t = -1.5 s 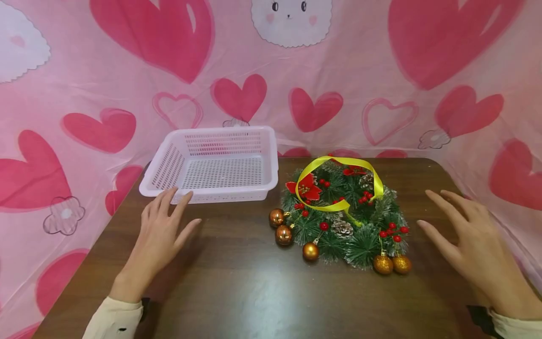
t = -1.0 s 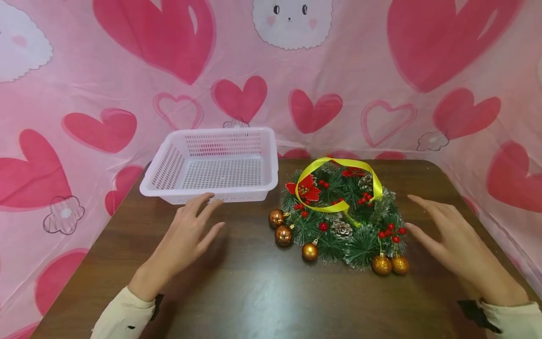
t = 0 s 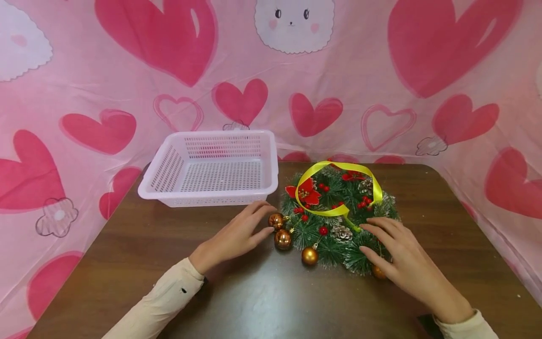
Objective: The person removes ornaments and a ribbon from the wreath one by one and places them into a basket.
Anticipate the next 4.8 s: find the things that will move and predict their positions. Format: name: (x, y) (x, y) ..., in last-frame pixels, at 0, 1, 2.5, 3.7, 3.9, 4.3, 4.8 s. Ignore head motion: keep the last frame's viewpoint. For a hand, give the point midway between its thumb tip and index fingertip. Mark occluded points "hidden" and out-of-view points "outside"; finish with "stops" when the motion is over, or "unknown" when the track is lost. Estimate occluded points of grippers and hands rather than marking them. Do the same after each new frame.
shiny copper ball ornament: (276, 220) (277, 219) (285, 216) (280, 207) (277, 202) (266, 191) (248, 177)
left hand: (275, 222) (280, 221) (287, 218) (282, 209) (279, 206) (268, 195) (249, 181)

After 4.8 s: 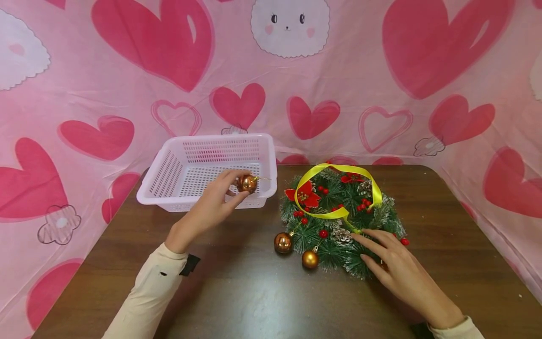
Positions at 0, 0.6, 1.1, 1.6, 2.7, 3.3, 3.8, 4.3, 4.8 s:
shiny copper ball ornament: (247, 184) (236, 180) (250, 167) stops
left hand: (249, 185) (235, 181) (233, 182) (240, 185) (266, 208) (280, 229) (287, 237) (290, 243) (291, 244)
right hand: (358, 249) (359, 249) (359, 249) (358, 250) (364, 246) (365, 247) (365, 247) (372, 243) (370, 245)

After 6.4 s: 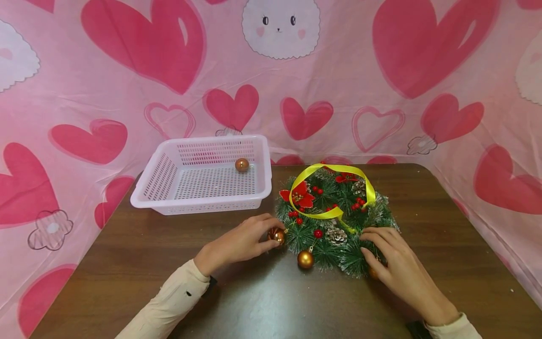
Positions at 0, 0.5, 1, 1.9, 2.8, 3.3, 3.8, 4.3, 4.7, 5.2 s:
shiny copper ball ornament: (277, 236) (277, 235) (281, 235) (289, 231) (288, 240) (286, 232) (276, 216) (263, 201) (254, 193) (241, 185)
left hand: (282, 239) (283, 238) (286, 238) (293, 233) (294, 243) (291, 236) (281, 220) (267, 205) (256, 195) (243, 187)

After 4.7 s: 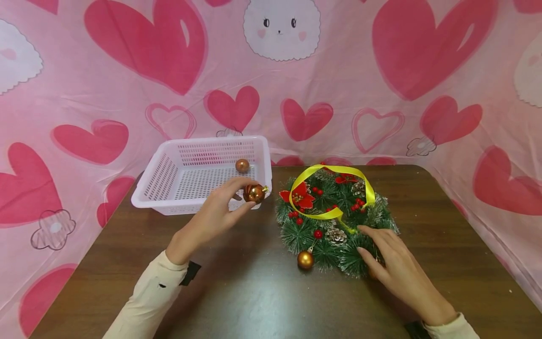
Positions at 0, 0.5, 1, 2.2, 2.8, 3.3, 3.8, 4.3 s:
shiny copper ball ornament: (254, 193) (241, 186) (238, 186) (231, 194) stops
matte gold ball ornament: (306, 260) (306, 260) (306, 260) (306, 260) (302, 259) (292, 251) (281, 237) (281, 235)
left hand: (256, 195) (243, 187) (241, 187) (281, 227) (303, 260) (299, 251) (290, 239) (285, 237)
right hand: (360, 242) (359, 242) (360, 242) (387, 232) (381, 237) (375, 247) (364, 249) (371, 246)

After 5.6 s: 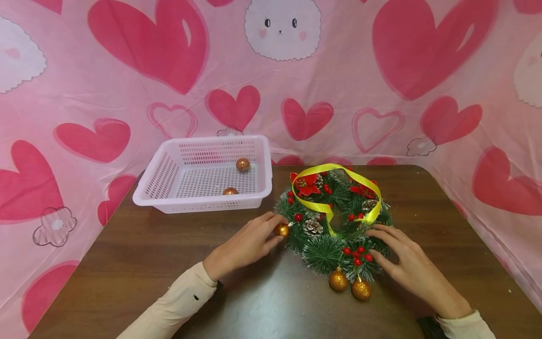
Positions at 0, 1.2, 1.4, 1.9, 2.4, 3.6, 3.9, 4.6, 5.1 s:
matte gold ball ornament: (282, 230) (290, 223) (290, 219) (285, 210) (279, 202) (245, 181) (240, 183) (244, 179) (244, 179)
left hand: (286, 234) (291, 225) (291, 222) (286, 213) (280, 205) (246, 182) (242, 183) stops

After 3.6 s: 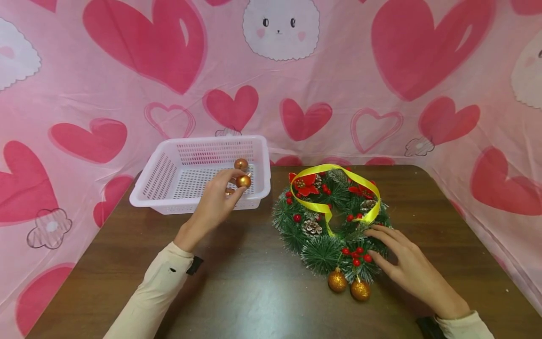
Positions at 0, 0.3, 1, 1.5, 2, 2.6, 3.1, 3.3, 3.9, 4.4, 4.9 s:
glittery gold ball ornament: (337, 282) (337, 282) (337, 282) (337, 282) (337, 282) (337, 282) (337, 282) (337, 282) (314, 290) (310, 286) (305, 285)
left hand: (244, 183) (241, 184) (238, 185) (239, 186) (247, 187) (286, 225) (315, 276) (314, 275) (316, 279) (320, 286) (317, 288)
right hand: (368, 246) (368, 247) (368, 247) (369, 246) (369, 246) (369, 243) (377, 238) (378, 239) (371, 245) stops

